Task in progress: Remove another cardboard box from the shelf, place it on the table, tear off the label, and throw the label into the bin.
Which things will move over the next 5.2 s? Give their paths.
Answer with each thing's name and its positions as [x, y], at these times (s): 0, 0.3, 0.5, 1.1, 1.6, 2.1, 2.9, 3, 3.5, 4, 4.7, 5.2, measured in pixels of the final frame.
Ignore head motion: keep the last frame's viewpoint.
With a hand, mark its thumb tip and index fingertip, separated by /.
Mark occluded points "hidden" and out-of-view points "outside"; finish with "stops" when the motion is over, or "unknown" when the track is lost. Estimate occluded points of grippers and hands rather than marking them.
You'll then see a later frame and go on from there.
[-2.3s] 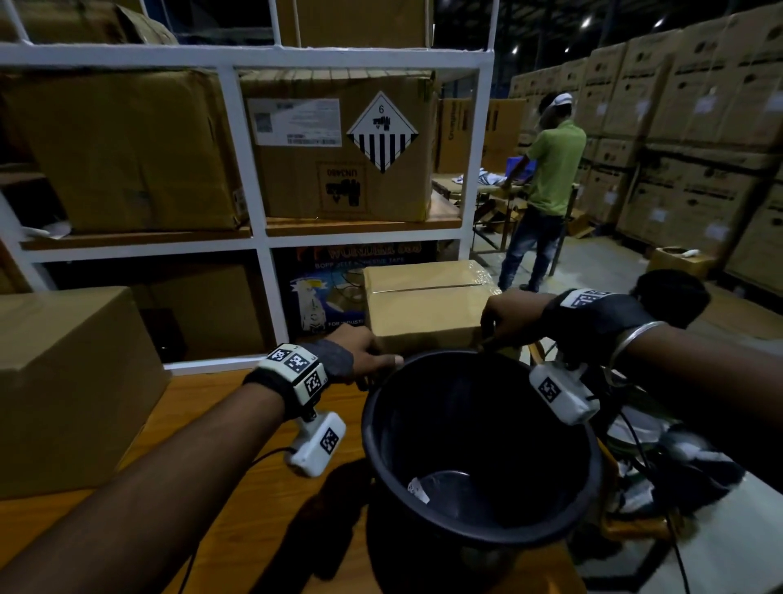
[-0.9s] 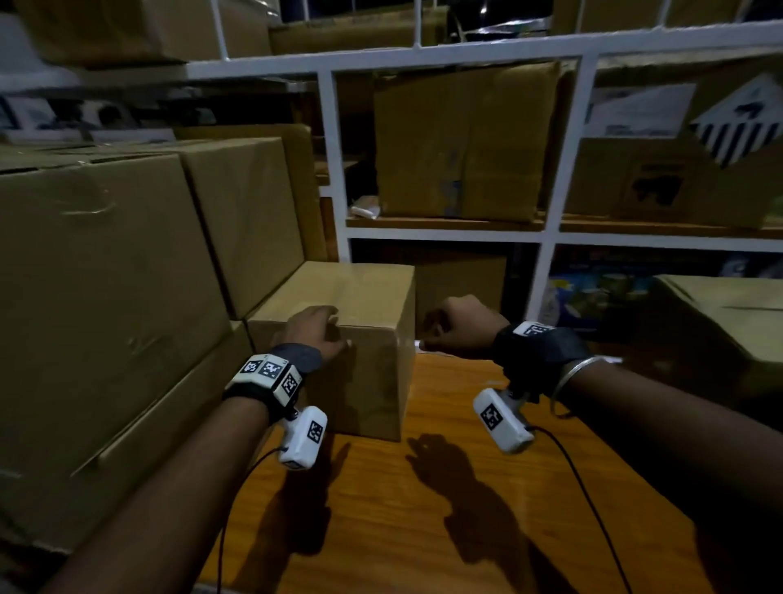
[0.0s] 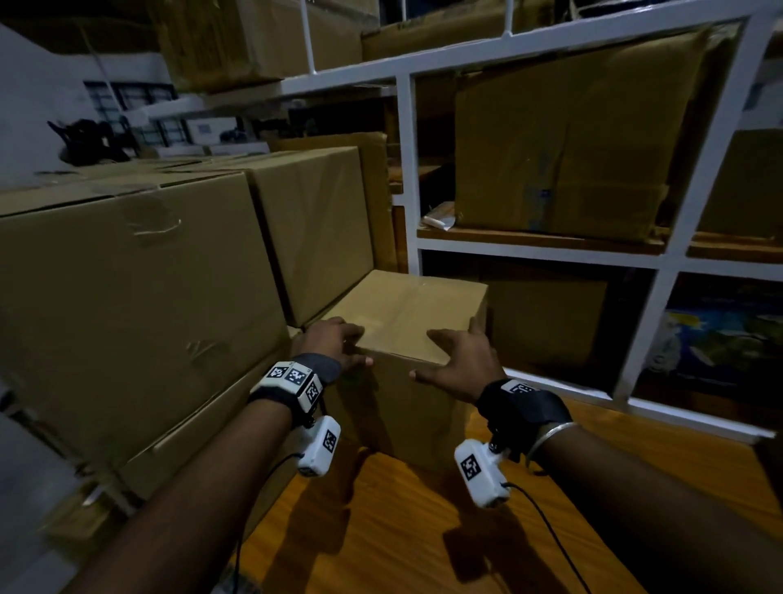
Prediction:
small taped cardboard box: [404, 361] [401, 374] [391, 387] [421, 455] [551, 501] [600, 494] [559, 490] [552, 491] [547, 490] stops
left hand: [373, 359]/[361, 328] [380, 371]/[368, 335] [383, 388]/[375, 352] [410, 453]/[424, 398] [526, 496]/[525, 429] [525, 525]/[553, 424] [534, 511]/[575, 413] [532, 510]/[580, 412] [521, 506]/[578, 427] [518, 503]/[574, 426] [520, 511]/[574, 425] [517, 511]/[574, 427]
right hand: [411, 375]/[434, 333] [423, 387]/[443, 341] [430, 408]/[454, 356] [489, 489]/[515, 417] [617, 523]/[621, 427] [583, 548]/[604, 448] [570, 543]/[612, 448] [564, 542]/[614, 447] [561, 504]/[611, 441] [626, 522]/[635, 511] [554, 520]/[563, 511] [551, 518]/[553, 509]

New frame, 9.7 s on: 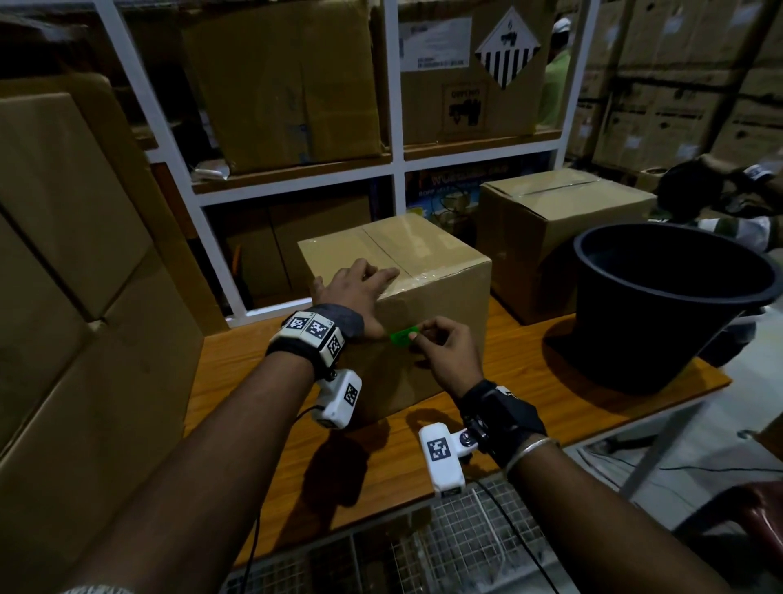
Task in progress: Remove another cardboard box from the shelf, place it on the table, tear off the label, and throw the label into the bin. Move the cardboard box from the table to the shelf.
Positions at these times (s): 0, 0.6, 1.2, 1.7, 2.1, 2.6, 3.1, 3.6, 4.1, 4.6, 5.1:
green sticker label: [404, 334] [423, 306] [445, 286] [475, 275] [560, 240] [621, 264] hidden hidden hidden hidden hidden
left hand: [390, 335]/[395, 270] [412, 277]/[406, 245] [434, 284]/[435, 260] [478, 283]/[473, 256] [572, 270]/[552, 230] [626, 274]/[604, 256] [630, 276]/[604, 263] [598, 264]/[577, 245] [453, 259]/[435, 246] [390, 309]/[352, 280] [377, 319]/[347, 279]
right hand: [412, 334]/[414, 332] [428, 305]/[436, 288] [456, 281]/[466, 272] [490, 275]/[490, 267] [588, 232]/[587, 218] [648, 237]/[638, 229] [634, 255]/[632, 249] [629, 254]/[623, 245] [522, 258]/[510, 234] [454, 303]/[444, 249] [453, 312]/[449, 255]

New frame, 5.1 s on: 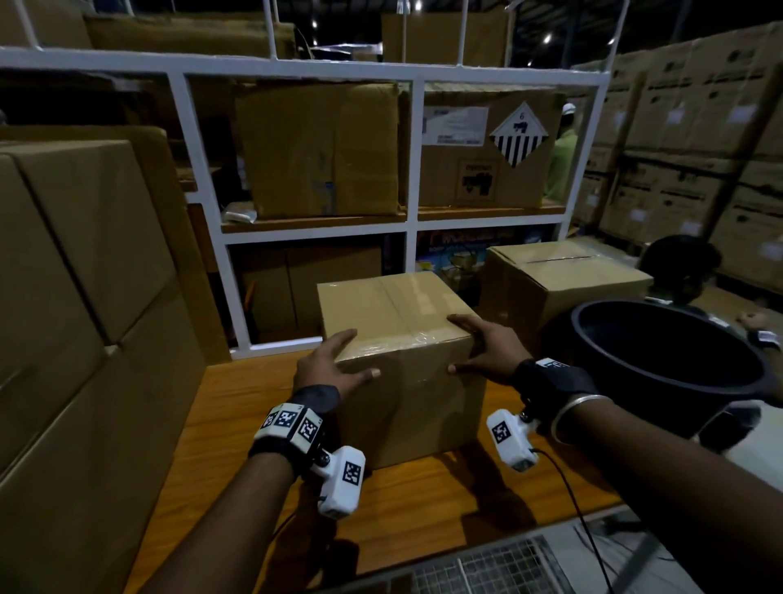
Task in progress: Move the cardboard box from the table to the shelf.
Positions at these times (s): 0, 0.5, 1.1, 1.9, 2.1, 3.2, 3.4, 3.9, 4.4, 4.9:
small taped cardboard box: [401, 365] [422, 308] [529, 225] [604, 213] [601, 212] [580, 215] stops
left hand: [377, 371]/[352, 328] [382, 309]/[355, 257] [492, 178]/[471, 127] [578, 196]/[545, 148] [571, 233]/[540, 198] [552, 296]/[525, 275] [547, 296]/[521, 278] [540, 297]/[521, 275] [539, 296]/[515, 283] [545, 295]/[519, 283]
right hand: [451, 371]/[452, 315] [473, 300]/[483, 242] [586, 171]/[586, 122] [657, 178]/[651, 139] [661, 181]/[661, 138] [641, 272]/[626, 267] [640, 269]/[622, 265] [628, 272]/[615, 257] [640, 286]/[632, 267] [634, 278]/[626, 261]

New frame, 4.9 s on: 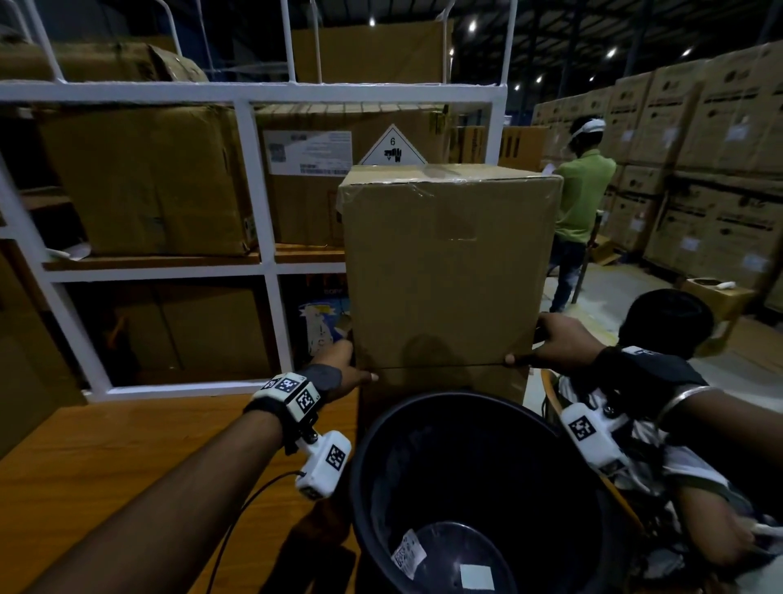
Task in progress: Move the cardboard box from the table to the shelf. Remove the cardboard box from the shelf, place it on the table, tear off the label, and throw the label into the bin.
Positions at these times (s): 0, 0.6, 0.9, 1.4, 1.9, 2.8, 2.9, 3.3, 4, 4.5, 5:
small taped cardboard box: [447, 269] [447, 269] [418, 267] stops
left hand: [379, 375]/[362, 352] [350, 351]/[352, 319] [297, 335]/[304, 328] [28, 367]/[19, 374] outside unknown
right hand: [501, 363]/[510, 333] [512, 356]/[546, 362] [434, 334]/[453, 360] [96, 365]/[126, 371] outside outside unknown

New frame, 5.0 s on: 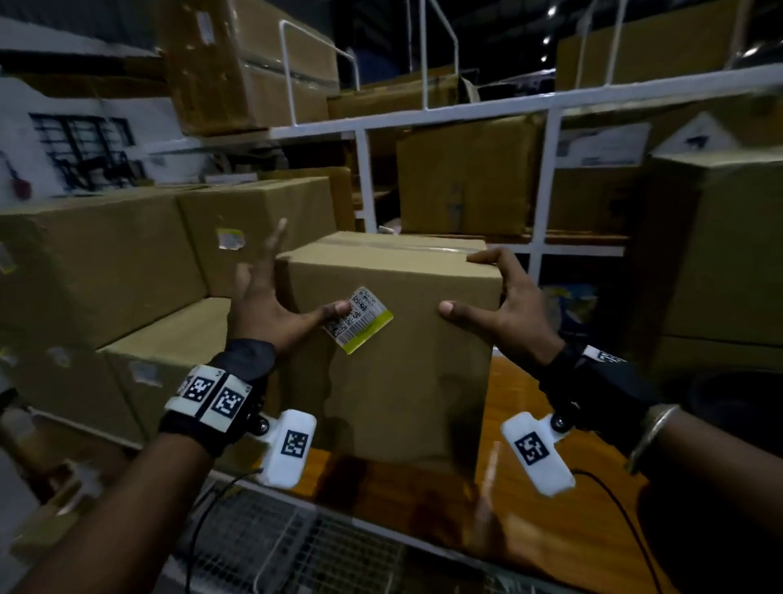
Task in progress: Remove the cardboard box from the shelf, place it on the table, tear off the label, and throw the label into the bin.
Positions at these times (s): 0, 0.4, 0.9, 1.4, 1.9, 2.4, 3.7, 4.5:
cardboard box with yellow-white label: [385, 349] [446, 383] [438, 388] [432, 374] [436, 372] [440, 370] stops
left hand: [347, 306]/[285, 222] [405, 370]/[378, 322] [402, 399]/[381, 355] [402, 388]/[394, 348] [405, 383]/[392, 344] [415, 386]/[417, 344] [426, 376]/[439, 333] [434, 373]/[439, 332]
right hand: [438, 306]/[471, 261] [488, 367]/[513, 326] [477, 405]/[497, 361] [447, 382]/[456, 339] [434, 376]/[451, 355] [446, 386]/[453, 348] [438, 372]/[447, 350] [462, 390]/[467, 384]

